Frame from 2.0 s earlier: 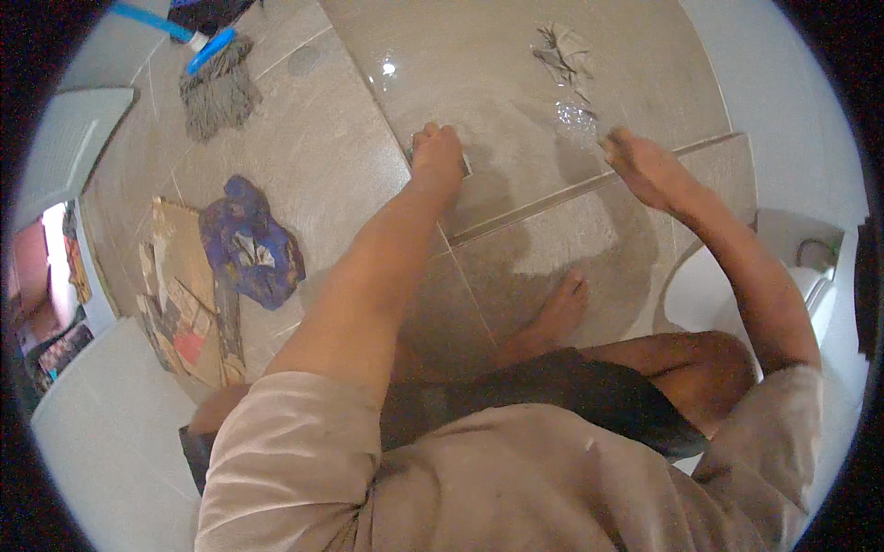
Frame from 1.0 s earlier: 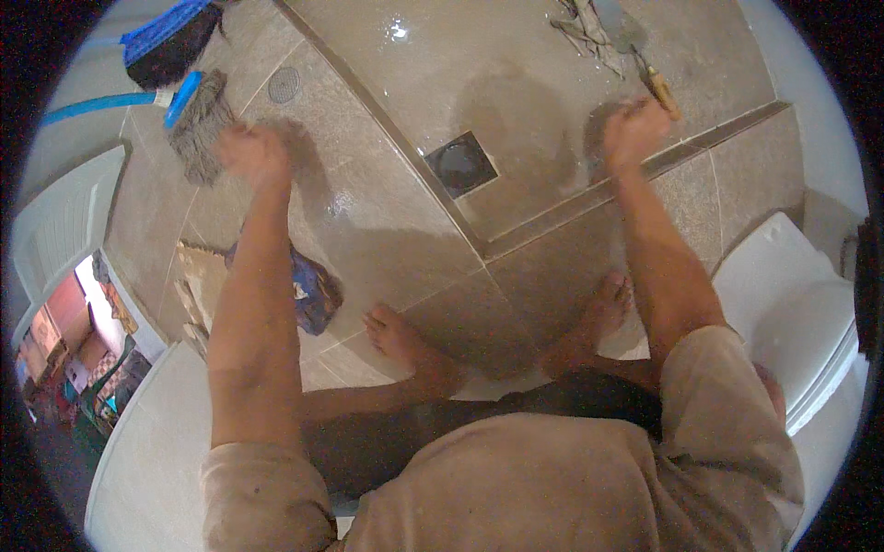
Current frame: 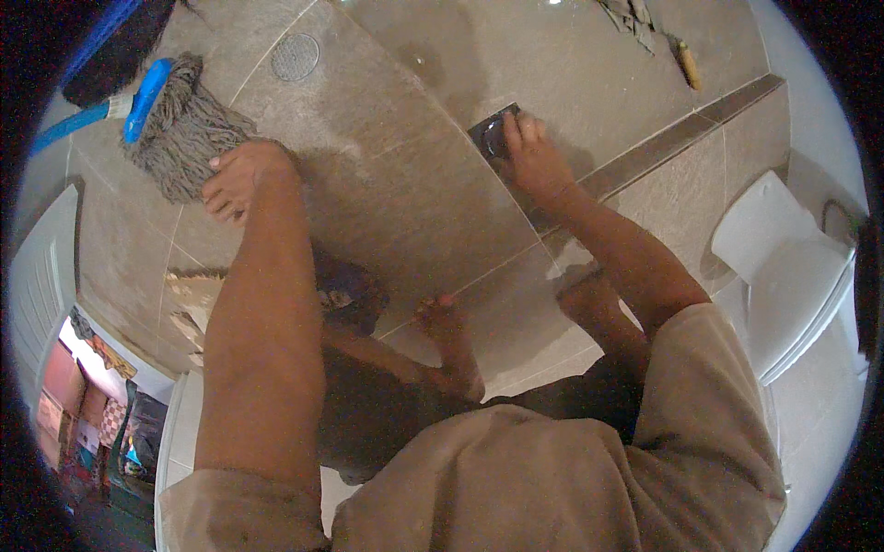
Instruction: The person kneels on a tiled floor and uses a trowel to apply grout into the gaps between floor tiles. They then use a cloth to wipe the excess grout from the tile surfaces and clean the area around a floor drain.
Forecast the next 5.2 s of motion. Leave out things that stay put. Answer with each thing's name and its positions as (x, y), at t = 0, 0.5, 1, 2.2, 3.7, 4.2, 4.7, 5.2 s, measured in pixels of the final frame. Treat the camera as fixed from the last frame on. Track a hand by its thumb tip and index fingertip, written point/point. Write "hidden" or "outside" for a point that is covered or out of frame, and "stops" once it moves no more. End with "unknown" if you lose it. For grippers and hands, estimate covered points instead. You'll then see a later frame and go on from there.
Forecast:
round dark drain cover: (496, 137) (499, 136) (499, 139) (556, 139) (342, 126) (358, 175) (377, 186) (377, 185)
left hand: (217, 162)/(209, 194) (217, 159)/(206, 191) (214, 160)/(204, 192) (214, 160)/(206, 194) (334, 119)/(324, 89) (383, 177)/(348, 164) (390, 184)/(368, 173) (396, 181)/(371, 171)
right hand: (500, 160)/(509, 115) (505, 155)/(503, 114) (517, 151)/(501, 121) (558, 145)/(564, 135) (543, 52)/(531, 36) (505, 134)/(503, 122) (492, 133)/(500, 128) (520, 128)/(514, 123)

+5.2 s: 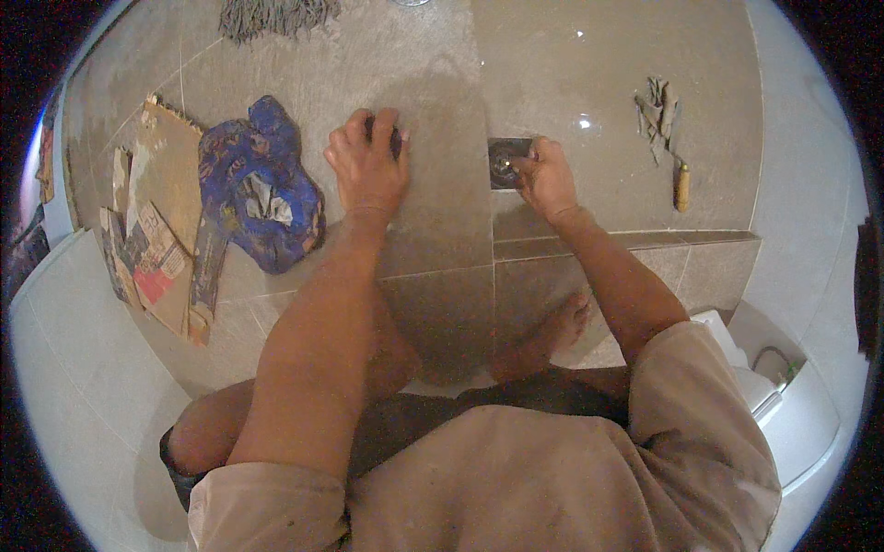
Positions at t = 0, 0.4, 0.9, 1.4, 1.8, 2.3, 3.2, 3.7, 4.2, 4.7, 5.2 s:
steel trowel with wooden handle: (671, 150) (671, 150) (671, 150) (671, 150) (671, 150) (671, 150) (656, 137) (698, 154) (663, 159) (629, 159) (629, 159)
round dark drain cover: (384, 135) (384, 136) (382, 132) (382, 132) (384, 131) (376, 134) (421, 55) (354, 69) (402, 84) stops
left hand: (404, 139)/(394, 114) (405, 138)/(393, 114) (403, 135)/(392, 110) (404, 135)/(393, 110) (403, 134)/(392, 109) (387, 143)/(388, 113) outside (378, 58)/(368, 43) (406, 91)/(403, 62) (403, 98)/(399, 69) (412, 98)/(404, 66)
right hand: (521, 171)/(520, 164) (520, 172)/(517, 160) (515, 183)/(507, 171) (510, 184)/(516, 168) (520, 180)/(523, 165) (596, 148)/(600, 139) (648, 169)/(665, 166) (683, 165)/(689, 171) (656, 191)/(664, 178) (578, 174)/(566, 144) (536, 190)/(516, 162)

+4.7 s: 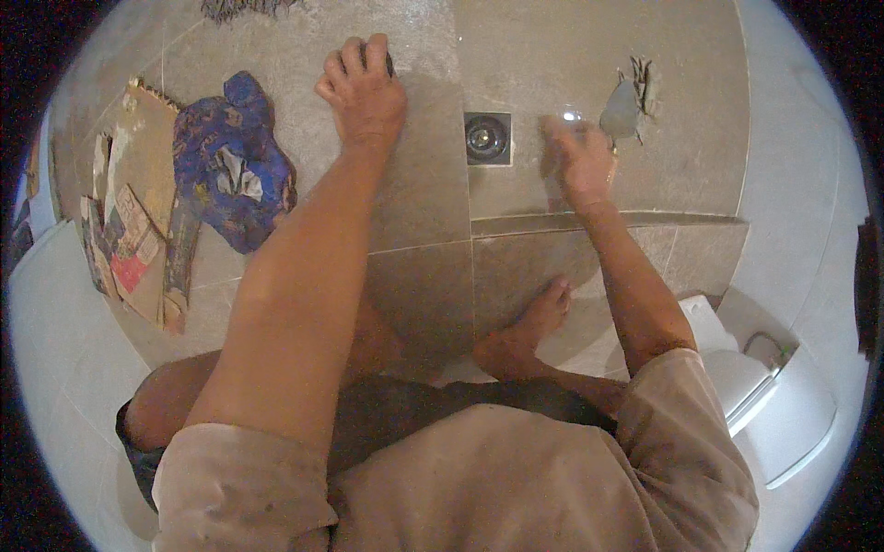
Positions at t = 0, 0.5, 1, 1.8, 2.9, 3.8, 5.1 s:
steel trowel with wooden handle: (616, 132) (616, 132) (616, 132) (616, 132) (616, 132) (621, 143) (532, 138)
right hand: (566, 153)/(553, 122) (522, 169)/(502, 139) (490, 182)/(474, 148) (497, 163)/(490, 143) (502, 156)/(499, 140) (633, 182)/(626, 157) (577, 155)/(569, 150)

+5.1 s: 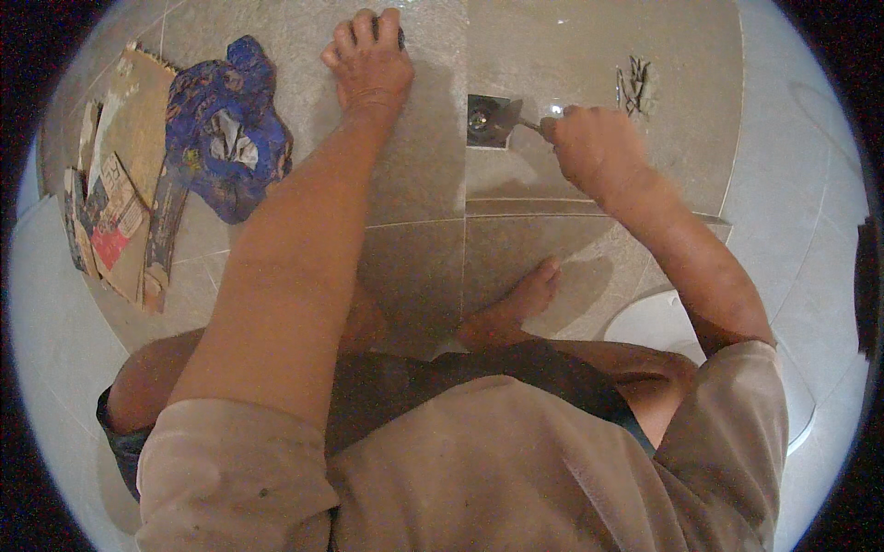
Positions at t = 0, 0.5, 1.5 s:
steel trowel with wooden handle: (525, 121) (532, 100) (518, 176)
left hand: (395, 42)/(393, 14) (385, 51)/(384, 17) (387, 28)/(380, 1)
right hand: (570, 139)/(562, 134) (568, 116)/(575, 108) (562, 192)/(544, 209)

